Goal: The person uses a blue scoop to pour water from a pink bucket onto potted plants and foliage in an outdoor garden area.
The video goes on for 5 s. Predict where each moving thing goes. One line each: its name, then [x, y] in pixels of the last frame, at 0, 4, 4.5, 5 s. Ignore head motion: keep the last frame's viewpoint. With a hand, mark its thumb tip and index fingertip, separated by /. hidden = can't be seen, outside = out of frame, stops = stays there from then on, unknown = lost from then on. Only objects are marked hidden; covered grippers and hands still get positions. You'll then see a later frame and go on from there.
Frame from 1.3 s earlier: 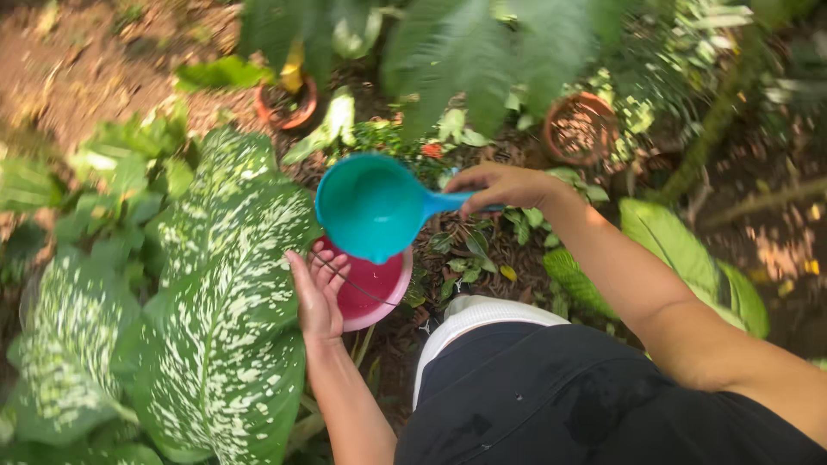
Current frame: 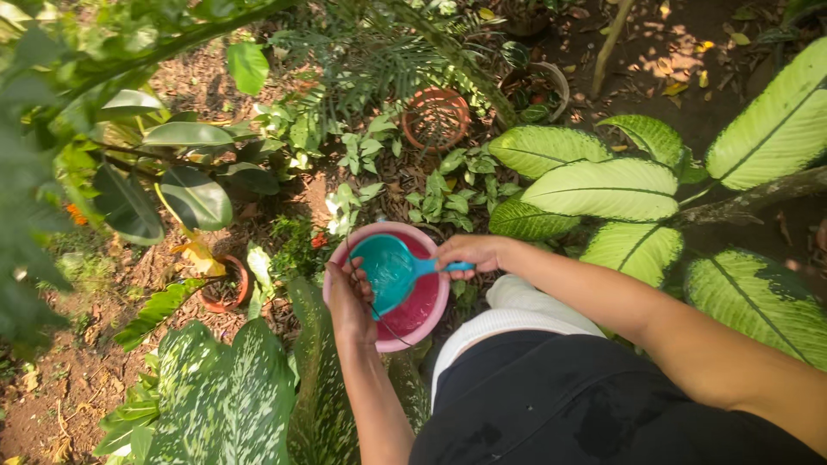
blue plastic scoop: [388, 269] hidden outside [437, 151]
pink bucket: [392, 289] [396, 208] [402, 213] [397, 218]
left hand: [326, 262]/[360, 259] [346, 223]/[370, 218] [353, 215]/[372, 213] [338, 210]/[355, 202]
right hand: [439, 267]/[436, 272] outside outside [523, 137]/[501, 141]

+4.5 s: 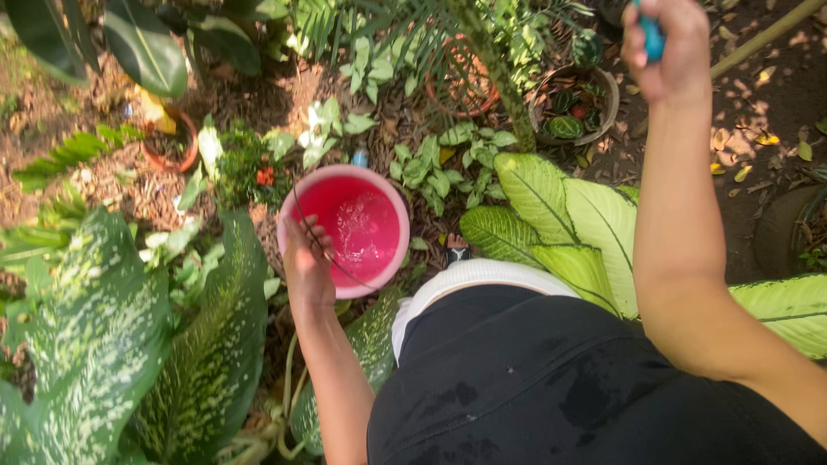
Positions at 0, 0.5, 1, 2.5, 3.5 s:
blue plastic scoop: [651, 36] [409, 190] [320, 241] [365, 324] outside
pink bucket: [344, 231] [332, 241] [287, 281] [334, 322] outside
left hand: [285, 218]/[314, 214] [266, 210]/[293, 203] [251, 238]/[281, 251] [323, 284]/[322, 301] outside/[503, 461]
right hand: outside/[652, 11] [502, 228]/[483, 212] [350, 271]/[352, 258] [404, 386]/[400, 366] outside

